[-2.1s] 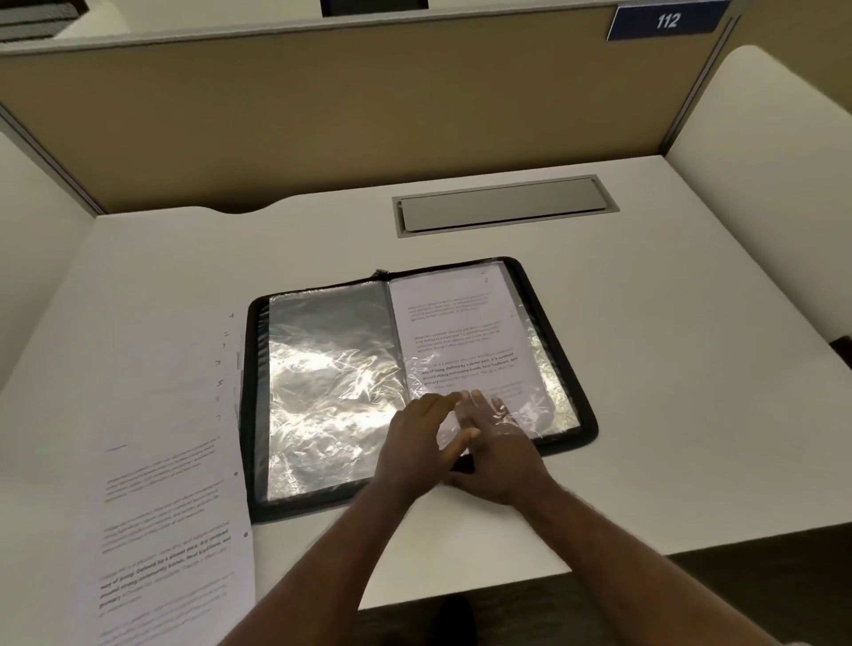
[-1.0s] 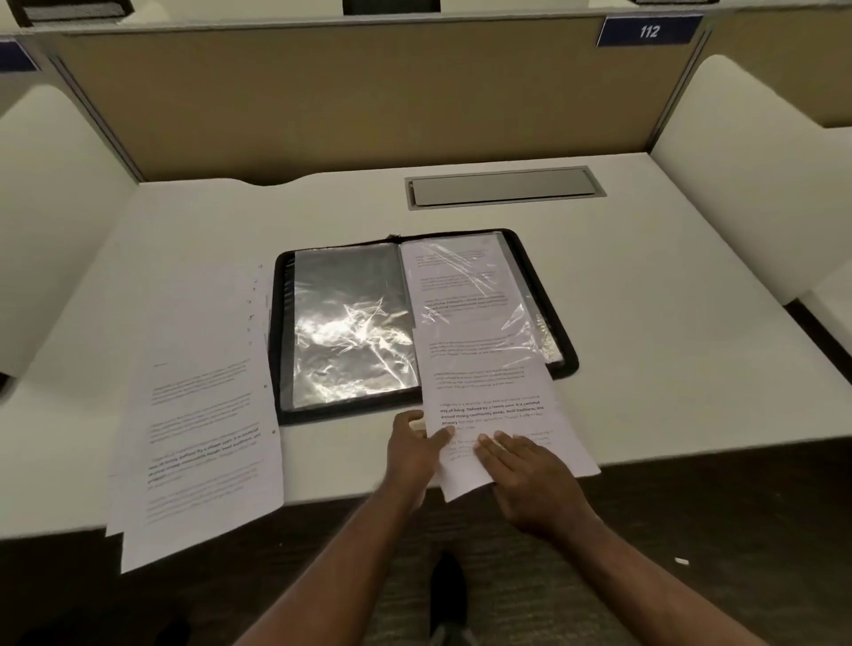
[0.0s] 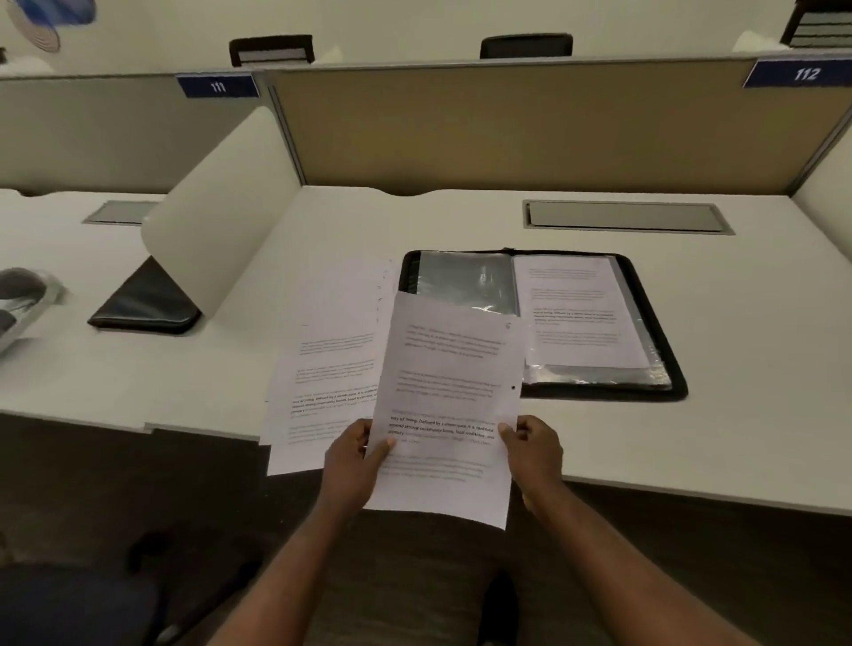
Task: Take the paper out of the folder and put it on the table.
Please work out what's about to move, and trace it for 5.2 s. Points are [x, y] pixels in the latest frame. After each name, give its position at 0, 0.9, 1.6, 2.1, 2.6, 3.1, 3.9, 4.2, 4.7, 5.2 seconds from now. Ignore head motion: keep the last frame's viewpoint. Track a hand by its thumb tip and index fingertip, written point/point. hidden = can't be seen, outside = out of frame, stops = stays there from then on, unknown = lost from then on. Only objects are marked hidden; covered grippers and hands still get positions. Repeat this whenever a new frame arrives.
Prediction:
printed paper sheet numbered 6: [446, 404] [330, 400] stops
printed paper sheet numbered 10: [576, 309] [576, 309] [576, 309] [576, 309] [576, 309] [576, 309] [569, 303] [564, 306] [571, 327] [579, 350]
clear plastic sleeve: [582, 317] [582, 317] [580, 312] [478, 289] [471, 306] stops
left hand: [392, 438]/[387, 428] [342, 381]/[314, 360] [497, 350]/[497, 332] [474, 316]/[458, 306] [462, 320]/[442, 293] [549, 353]/[553, 333] [556, 341]/[562, 335] [554, 343]/[561, 334] [533, 354]/[536, 342] [547, 380]/[536, 378]
right hand: [504, 425]/[503, 430] [483, 344]/[506, 334] [587, 351]/[611, 331] [490, 349]/[498, 319] [583, 368]/[626, 352] [623, 348]/[639, 336] [570, 384]/[571, 361] [546, 372]/[564, 338] [581, 393]/[571, 366] [586, 407]/[586, 389]

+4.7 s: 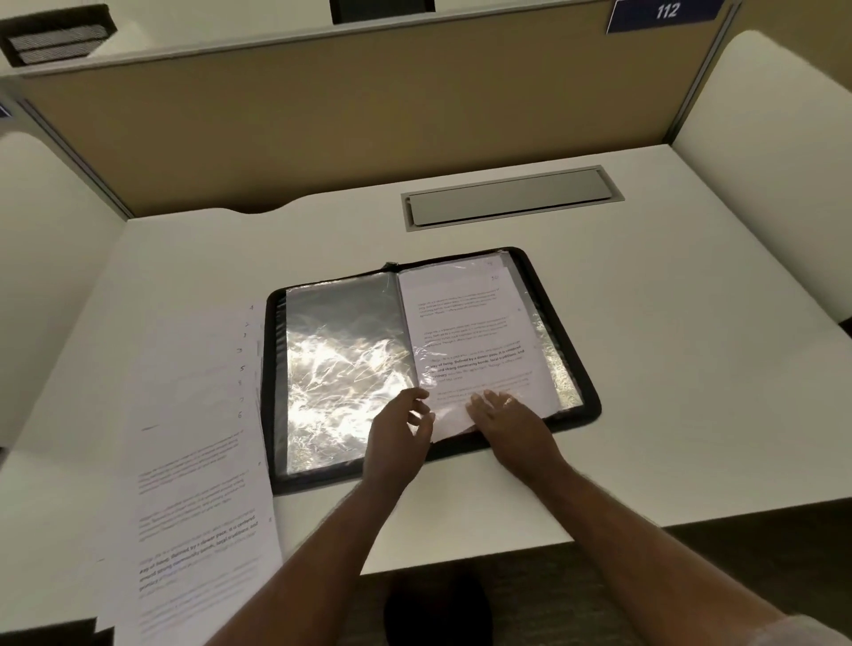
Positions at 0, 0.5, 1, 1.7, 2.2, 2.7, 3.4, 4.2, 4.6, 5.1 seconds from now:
printed paper sheet numbered 10: [473, 349] [483, 384] [492, 421] [498, 577] [338, 509] [215, 548] [211, 516] stops
clear plastic sleeve: [477, 341] [479, 344] [479, 344] [479, 344] [479, 344] [479, 344] [479, 344] [479, 344] [475, 338] [461, 329]
left hand: [427, 415]/[427, 399] [448, 443]/[436, 441] [457, 498]/[451, 484] outside [245, 638]/[245, 623] outside [324, 468]/[305, 443] [449, 400]/[444, 384] [476, 398]/[475, 384] [507, 422]/[489, 365]
right hand: [493, 435]/[476, 408] [495, 468]/[493, 444] [549, 457]/[565, 445] outside/[544, 644] [385, 558]/[389, 543] [265, 561]/[287, 544] [483, 405]/[542, 384] [518, 356]/[528, 347] [542, 369]/[540, 372] [504, 347]/[513, 358]

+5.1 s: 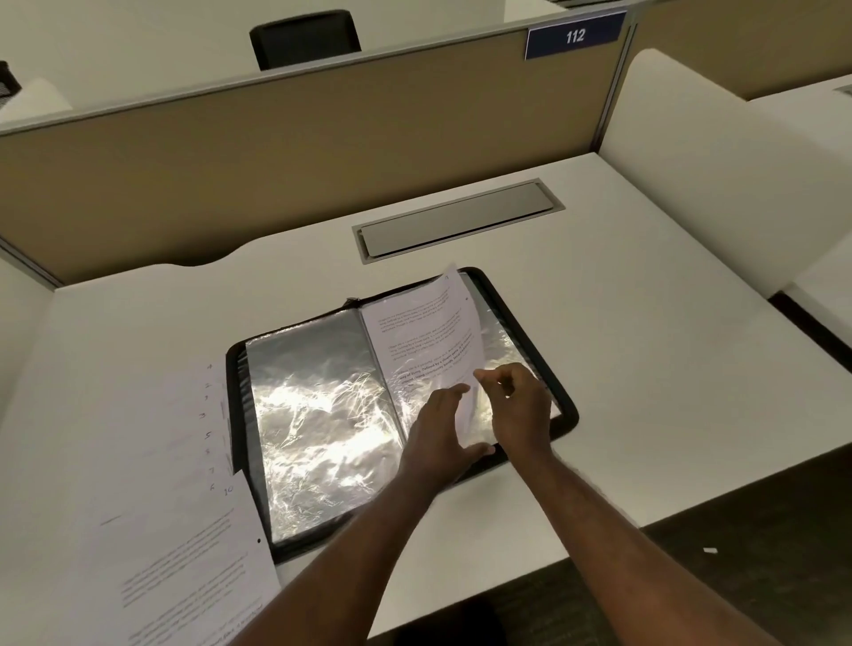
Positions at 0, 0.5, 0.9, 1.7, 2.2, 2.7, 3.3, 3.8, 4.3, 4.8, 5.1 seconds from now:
printed paper sheet numbered 9: [429, 353] [429, 352] [440, 358] [440, 358] [442, 356] [435, 359] [438, 357] [436, 353] [458, 378] [459, 382] [458, 393]
clear plastic sleeve: [433, 360] [434, 359] [438, 362] [316, 389] [318, 412] stops
left hand: [492, 447]/[466, 392] [456, 416]/[452, 399] [440, 405]/[436, 389] [321, 473]/[287, 463] [301, 489]/[242, 481] [451, 444]/[430, 406] [451, 420]/[452, 412] [449, 414]/[447, 414] [428, 452]/[419, 439] [412, 508]/[405, 485] [408, 534]/[401, 513]
right hand: [478, 373]/[489, 382] [475, 367]/[507, 362] [491, 407]/[501, 403] [463, 430]/[505, 391] [477, 377]/[515, 357] [497, 381]/[507, 373] [488, 365]/[509, 363] [447, 462]/[443, 429] [459, 469]/[462, 432] [485, 472]/[469, 454] [476, 473]/[470, 470]

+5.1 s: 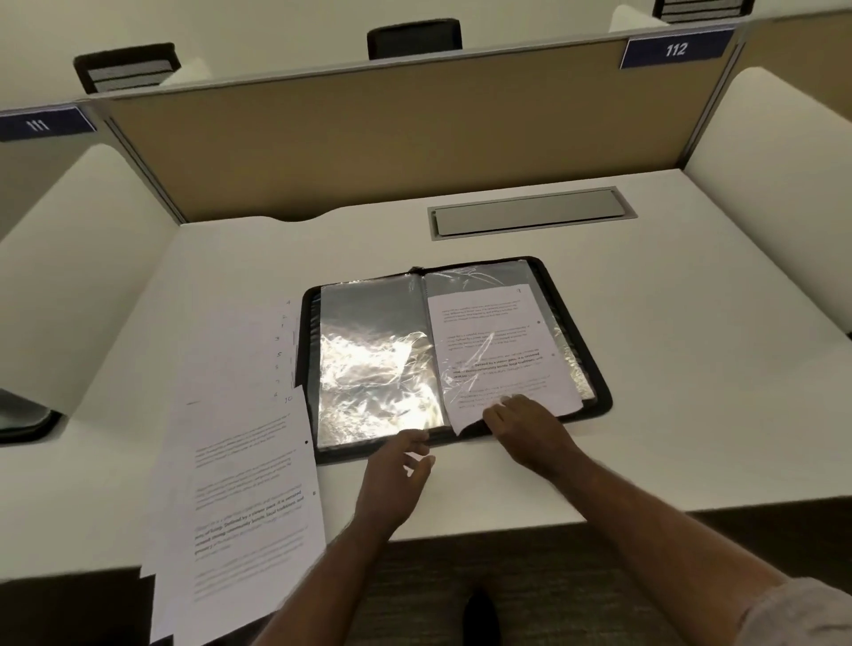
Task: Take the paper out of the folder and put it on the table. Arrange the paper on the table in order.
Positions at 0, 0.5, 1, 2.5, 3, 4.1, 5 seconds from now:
printed paper sheet numbered 9: [499, 353] [512, 399] [515, 431] [419, 375] [354, 413] stops
printed paper sheet numbered 1: hidden hidden hidden hidden hidden [215, 318] [233, 317]
left hand: [432, 460]/[430, 441] [472, 461]/[469, 457] [474, 503]/[472, 496] [364, 453]/[361, 449] [305, 477]/[302, 466] [238, 449]/[218, 400] [230, 479]/[225, 406]
right hand: [503, 429]/[498, 424] [520, 458]/[527, 434] [582, 462]/[604, 439] [474, 415]/[477, 415] [410, 443]/[413, 440] [297, 349]/[313, 334] [286, 321]/[283, 320]

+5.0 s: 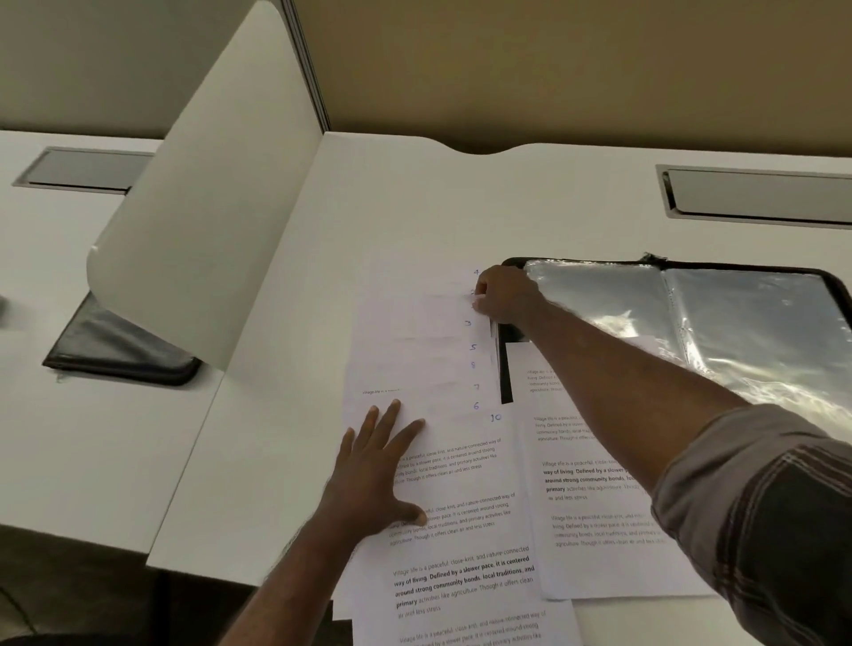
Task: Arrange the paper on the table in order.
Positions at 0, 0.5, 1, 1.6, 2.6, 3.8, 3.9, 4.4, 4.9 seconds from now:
printed paper sheet numbered 1: [429, 290] [429, 255] [441, 138] [435, 258] [378, 191] [346, 189] stops
left hand: [427, 511]/[417, 411] [428, 513]/[419, 419] [426, 405]/[375, 338] [374, 297]/[382, 297] [328, 301]/[302, 276] [329, 304]/[311, 276] [334, 314]/[317, 283] [409, 413]/[389, 359] [429, 453]/[404, 381]
right hand: [481, 302]/[479, 301] [505, 193]/[503, 198] outside [525, 191]/[531, 197] [427, 245]/[424, 254] [470, 238]/[471, 241] [501, 244]/[503, 244] [486, 342]/[487, 326] [507, 363]/[511, 347]

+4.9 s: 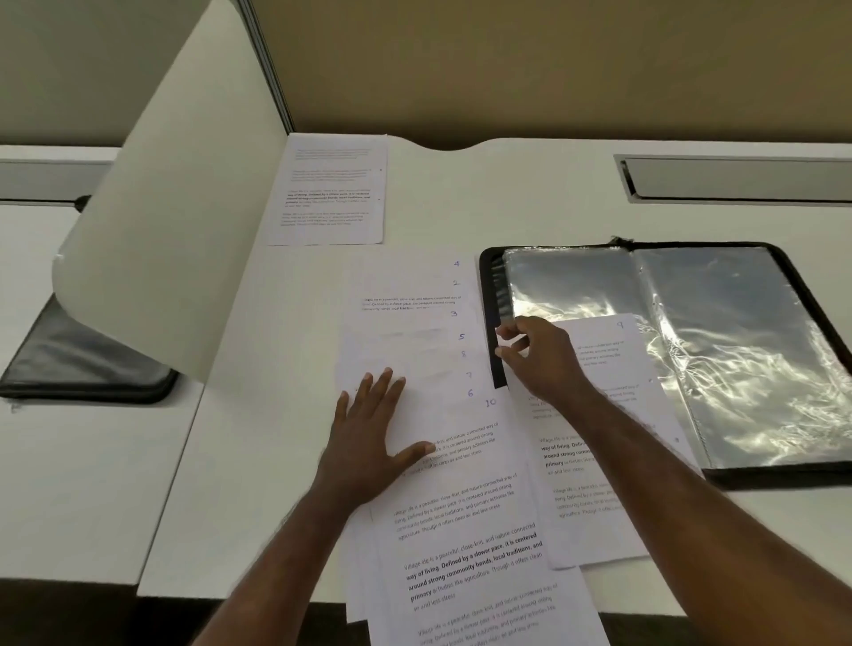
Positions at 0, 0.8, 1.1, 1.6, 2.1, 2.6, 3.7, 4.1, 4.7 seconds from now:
printed paper sheet numbered 2: [410, 293] [410, 293] [404, 291] [397, 281] [385, 273] [394, 128] [430, 220] [461, 190] [440, 188]
left hand: [431, 442]/[397, 375] [431, 421]/[391, 351] [429, 420]/[389, 356] [427, 419]/[388, 355] [424, 419]/[385, 355] [416, 413]/[384, 359] [388, 232]/[383, 230] [399, 292]/[361, 258] [394, 299]/[367, 269]
right hand: [497, 348]/[499, 332] [448, 300]/[458, 267] [445, 298]/[454, 278] [442, 258]/[444, 256] [432, 237]/[432, 238] [475, 27]/[481, 37] [503, 276]/[498, 275] [508, 235]/[505, 236] [481, 231]/[481, 233]

